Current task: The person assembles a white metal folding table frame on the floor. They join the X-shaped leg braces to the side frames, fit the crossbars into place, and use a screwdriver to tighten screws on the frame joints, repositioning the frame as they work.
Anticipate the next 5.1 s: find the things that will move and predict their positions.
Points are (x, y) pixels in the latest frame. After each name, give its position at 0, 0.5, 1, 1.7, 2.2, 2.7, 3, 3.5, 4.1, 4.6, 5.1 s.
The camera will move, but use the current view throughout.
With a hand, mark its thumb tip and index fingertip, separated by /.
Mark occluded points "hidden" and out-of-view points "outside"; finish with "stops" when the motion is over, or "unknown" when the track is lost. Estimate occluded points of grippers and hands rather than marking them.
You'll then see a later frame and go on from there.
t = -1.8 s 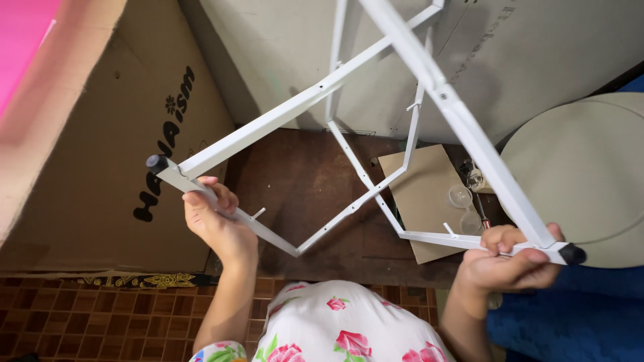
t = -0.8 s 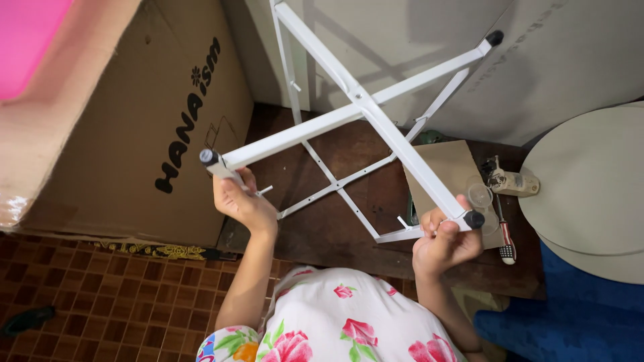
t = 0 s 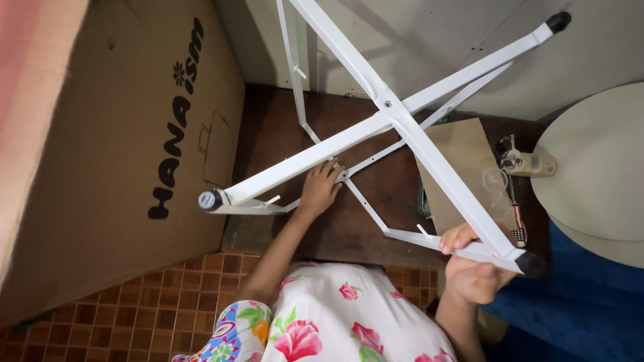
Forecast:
white metal leg frame: (370, 127) (367, 142) (348, 155) (362, 163) (390, 169) (391, 171) (388, 172) (390, 180) (374, 113) (386, 118) (382, 115)
white metal leg frame: (395, 114) (394, 126) (375, 142) (387, 152) (416, 156) (418, 162) (415, 163) (417, 173) (395, 116) (409, 124) (406, 125)
left hand: (340, 185)/(342, 168) (339, 177)/(334, 163) (337, 173)/(334, 152) (340, 174)/(342, 162) (343, 171)/(343, 161) (342, 171)/(342, 164) (341, 171)/(340, 167) (340, 172)/(334, 170) (371, 148)/(320, 93) (396, 121)/(393, 86) (400, 123)/(390, 91)
right hand: (487, 267)/(477, 230) (412, 219)/(405, 195) (357, 192)/(353, 166) (355, 195)/(357, 175) (356, 184)/(357, 162) (357, 186)/(355, 164) (356, 186)/(356, 164) (358, 191)/(359, 167) (415, 130)/(438, 122) (406, 130)/(420, 124) (403, 140)/(412, 127)

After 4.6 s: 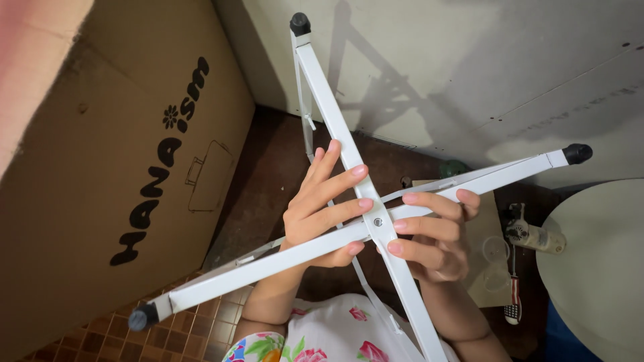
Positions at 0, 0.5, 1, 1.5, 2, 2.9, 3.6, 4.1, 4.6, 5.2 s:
white metal leg frame: (354, 232) (351, 228) (345, 224) (347, 219) (353, 223) (349, 221) (357, 227) (352, 237) (368, 236) (364, 232)
white metal leg frame: (382, 232) (379, 233) (375, 231) (376, 226) (383, 223) (391, 210) (398, 216) (390, 226) (398, 237) (392, 229)
left hand: (364, 240)/(367, 199) (369, 240)/(364, 200) (363, 239)/(359, 196) (366, 233)/(359, 193) (375, 232)/(366, 193) (365, 238)/(370, 191) (374, 242)/(384, 202) (363, 252)/(373, 218) (366, 257)/(376, 223) (363, 248)/(370, 217)
right hand: (375, 244)/(390, 245) (370, 258)/(380, 247) (367, 254)/(376, 242) (369, 252)/(377, 240) (394, 250)/(398, 240) (334, 233)/(336, 214) (333, 230)/(336, 212) stops

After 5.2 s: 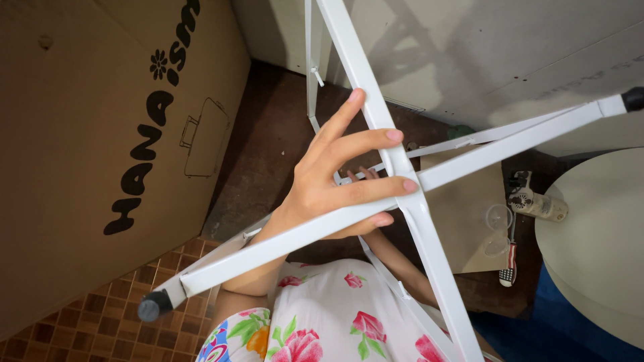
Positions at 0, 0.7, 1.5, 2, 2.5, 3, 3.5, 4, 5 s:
white metal leg frame: (380, 203) (384, 204) (374, 207) (374, 196) (376, 188) (376, 195) (372, 190) (366, 193) (345, 199)
white metal leg frame: (410, 200) (414, 204) (404, 208) (404, 196) (403, 188) (404, 192) (399, 189) (392, 192) (372, 191)
left hand: (397, 218)/(407, 183) (398, 215)/(414, 185) (394, 215)/(402, 186) (390, 201)/(392, 166) (397, 189)/(391, 156) (393, 186)/(393, 161) (398, 184)/(394, 158) (390, 191)/(380, 166) (383, 203)/(353, 164)
right hand: (339, 197)/(346, 180) (338, 198)/(347, 181) (341, 201)/(350, 185) (403, 208)/(440, 197) (398, 201)/(411, 194) (394, 212)/(409, 199) (387, 210)/(400, 196) (383, 213)/(412, 196) (477, 222)/(482, 222)

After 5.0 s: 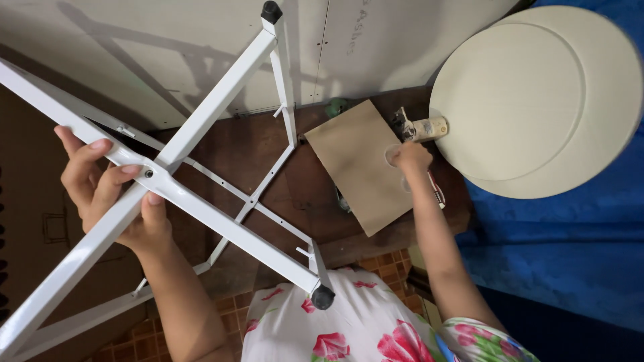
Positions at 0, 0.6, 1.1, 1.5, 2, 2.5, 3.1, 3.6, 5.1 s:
white metal leg frame: (131, 199) (138, 187) (156, 182) (162, 186) (160, 184) (152, 191) (150, 193) (157, 192) (167, 186)
white metal leg frame: (161, 181) (165, 172) (182, 170) (187, 173) (185, 174) (181, 180) (179, 182) (181, 181) (189, 174)
left hand: (157, 186)/(141, 168) (161, 178)/(147, 162) (175, 175)/(160, 160) (182, 175)/(162, 163) (178, 176)/(162, 160) (168, 183)/(158, 167) (167, 185)/(156, 169) (181, 188)/(158, 170) (199, 187)/(161, 162)
right hand: (396, 157)/(402, 155) (400, 154)/(406, 155) (405, 152)/(415, 153) (406, 151)/(416, 153) (407, 150)/(418, 150) (398, 154)/(412, 153) (388, 135)/(390, 133) (218, 182)/(217, 172) (225, 166)/(217, 165)

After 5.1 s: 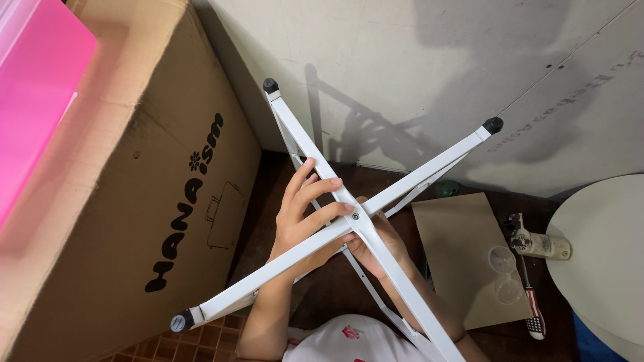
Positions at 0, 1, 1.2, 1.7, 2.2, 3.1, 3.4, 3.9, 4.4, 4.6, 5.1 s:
white metal leg frame: (340, 226) (340, 223) (338, 221) (312, 227) (304, 231) (332, 231) (334, 232) (340, 227) stops
white metal leg frame: (362, 224) (361, 221) (360, 219) (334, 222) (322, 225) (351, 226) (357, 229) (364, 228) stops
small metal bolt: (355, 215) (354, 212) (352, 209) (326, 212) (316, 213) (343, 216) (348, 218) (355, 214) stops
small metal nut: hidden hidden hidden hidden hidden (489, 243) (443, 248) (355, 223) stops
left hand: (360, 235)/(349, 208) (350, 198)/(347, 198) (340, 185)/(340, 193) (334, 209)/(312, 199) (321, 205)/(307, 197) (352, 207)/(330, 202) (350, 196)/(335, 204) (359, 198)/(343, 200) stops
right hand: (364, 216)/(355, 211) (423, 253)/(391, 178) (423, 264)/(398, 188) (464, 281)/(469, 262) (491, 259)/(490, 257) (493, 243)/(492, 239) (467, 250)/(468, 247) (364, 225)/(358, 219) (362, 229)/(354, 211) (368, 222)/(355, 211) (373, 222)/(360, 213)

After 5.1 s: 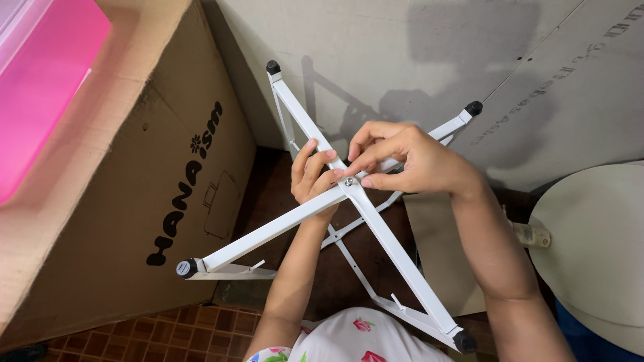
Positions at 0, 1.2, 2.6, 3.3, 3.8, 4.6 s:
white metal leg frame: (334, 195) (338, 197) (340, 194) (331, 190) (376, 190) (381, 192)
white metal leg frame: (356, 194) (361, 196) (361, 191) (350, 186) (370, 205) (375, 205)
left hand: (350, 165)/(338, 170) (350, 166)/(341, 169) (350, 162)/(343, 167) (338, 195)/(311, 176) (355, 219)/(361, 202) (363, 198)/(364, 192)
right hand: (363, 183)/(352, 175) (353, 187)/(361, 180) (408, 184)/(370, 177) (475, 242)/(447, 241) (419, 289)/(406, 291) (419, 308)/(410, 310)

